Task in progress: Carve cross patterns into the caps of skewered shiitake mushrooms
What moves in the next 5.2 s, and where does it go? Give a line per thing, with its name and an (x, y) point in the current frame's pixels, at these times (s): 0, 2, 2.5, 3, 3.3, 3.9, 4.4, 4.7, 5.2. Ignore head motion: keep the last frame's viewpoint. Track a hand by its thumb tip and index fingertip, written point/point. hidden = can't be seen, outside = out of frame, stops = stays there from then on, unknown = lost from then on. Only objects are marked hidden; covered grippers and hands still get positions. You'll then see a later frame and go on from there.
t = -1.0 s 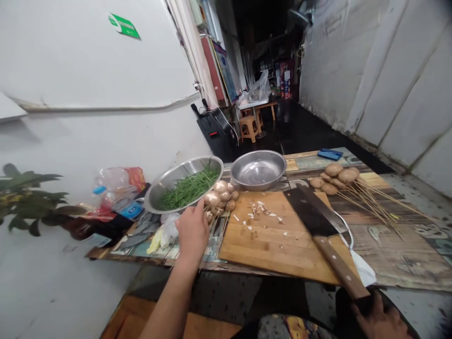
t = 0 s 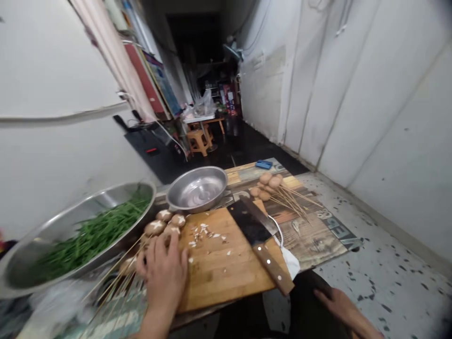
two-mushroom bamboo skewer: hidden hidden hidden (229, 228) (227, 229) (224, 230) (227, 253) (235, 256) (233, 248)

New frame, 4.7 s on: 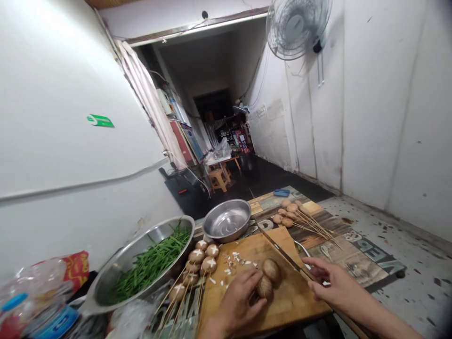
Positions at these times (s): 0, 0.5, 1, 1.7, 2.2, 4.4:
cleaver with wooden handle: (284, 254) (288, 253) (293, 252) (310, 291) (313, 300) (284, 298)
two-mushroom bamboo skewer: (268, 280) (264, 273) (262, 275) (261, 277) (261, 277) (258, 299)
left hand: (260, 302)/(265, 275) (253, 296)/(261, 264) (260, 284)/(265, 262) (266, 285)/(265, 269) (267, 284)/(266, 268) (267, 283)/(269, 279)
right hand: (307, 280)/(296, 260) (309, 280)/(295, 264) (312, 269)/(308, 263) (334, 326)/outside (332, 321)/(351, 335) outside/(293, 318)

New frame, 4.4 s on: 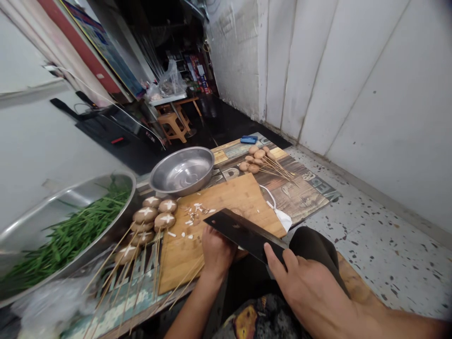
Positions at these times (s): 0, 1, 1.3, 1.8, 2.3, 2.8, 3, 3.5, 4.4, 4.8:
cleaver with wooden handle: (251, 238) (275, 228) (271, 225) (275, 227) (287, 225) (290, 222) (299, 224) (338, 215) (302, 249) (302, 252)
two-mushroom bamboo skewer: (225, 243) (229, 219) (229, 219) (228, 219) (232, 220) (229, 220) (236, 222) (271, 215) (252, 216) (252, 218)
left hand: (234, 228)/(235, 223) (235, 224)/(234, 215) (235, 224)/(234, 215) (235, 220)/(232, 213) (233, 205)/(235, 210) (238, 222)/(230, 211) (243, 227)/(240, 218) (266, 229)/(285, 222) (253, 231)/(252, 219) (252, 232)/(254, 219)
right hand: (292, 274)/(259, 255) (291, 243)/(302, 248) (289, 238)/(300, 245) (299, 231)/(307, 241) (308, 235)/(317, 243) (312, 237)/(320, 245) (321, 238)/(327, 247) (357, 242)/(365, 257) (325, 279)/(334, 289) (326, 279)/(336, 291)

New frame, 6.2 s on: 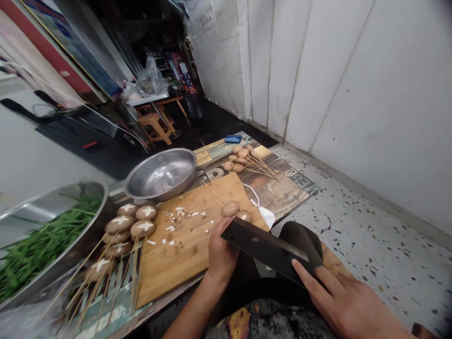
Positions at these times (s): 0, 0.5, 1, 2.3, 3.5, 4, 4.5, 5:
cleaver with wooden handle: (270, 252) (269, 253) (269, 243) (273, 235) (293, 224) (295, 220) (297, 217) (250, 224)
two-mushroom bamboo skewer: (237, 214) (237, 214) (236, 213) (233, 212) (237, 212) (237, 210) (223, 206) (214, 218)
left hand: (240, 229)/(241, 222) (239, 227)/(239, 222) (244, 226)/(240, 216) (238, 226)/(236, 214) (186, 207)/(190, 214) (230, 197)/(236, 199) (211, 221)/(210, 217) (211, 226)/(209, 217)
right hand: (323, 298)/(293, 261) (326, 299)/(294, 263) (304, 275)/(287, 256) (292, 251)/(301, 259) (310, 242)/(318, 257) unknown

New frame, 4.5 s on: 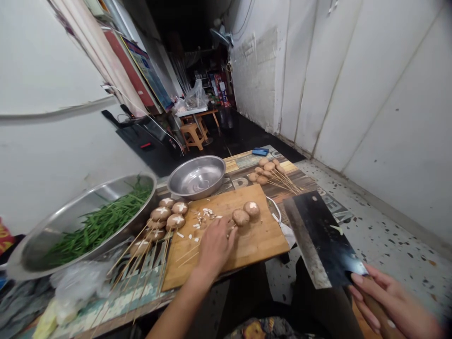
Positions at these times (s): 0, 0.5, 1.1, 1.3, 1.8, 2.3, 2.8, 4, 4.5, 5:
cleaver with wooden handle: (323, 242) (271, 238) (270, 240) (269, 239) (262, 231) (252, 242) (253, 255) (244, 239) (270, 237) (271, 233)
two-mushroom bamboo skewer: (245, 215) (236, 225) (236, 225) (235, 225) (235, 224) (243, 222) (244, 221) (244, 222) (236, 226) (237, 225)
left hand: (233, 227)/(232, 223) (232, 232)/(231, 223) (236, 232)/(234, 221) (236, 232)/(234, 221) (236, 232)/(234, 222) (235, 235)/(237, 230) (230, 239)/(235, 241) (236, 236)/(238, 234) (237, 234)/(231, 222) (237, 235)/(234, 222)
right hand: (347, 270)/(355, 296) (287, 262)/(301, 273) (287, 260)/(300, 269) (287, 258)/(301, 268) (276, 243)/(290, 252) (299, 281)/(279, 265) (311, 305)/(274, 269) (283, 278)/(266, 255) (289, 260)/(301, 263) (290, 252)/(304, 260)

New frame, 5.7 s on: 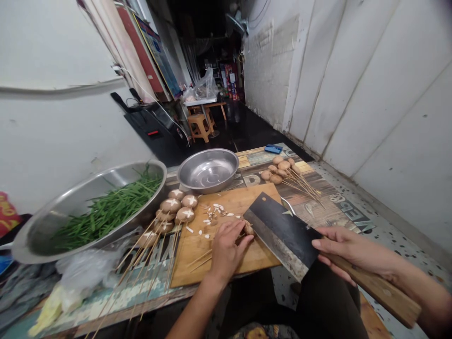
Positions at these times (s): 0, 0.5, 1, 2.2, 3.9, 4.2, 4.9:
cleaver with wooden handle: (286, 236) (295, 237) (314, 247) (319, 252) hidden hidden (326, 250)
left hand: (251, 235)/(248, 223) (251, 227)/(249, 222) (247, 225)/(248, 231) (234, 214)/(235, 217) unknown
right hand: (309, 246)/(321, 255) (322, 246)/(333, 260) (343, 270)/(359, 284) (348, 275)/(357, 293) unknown

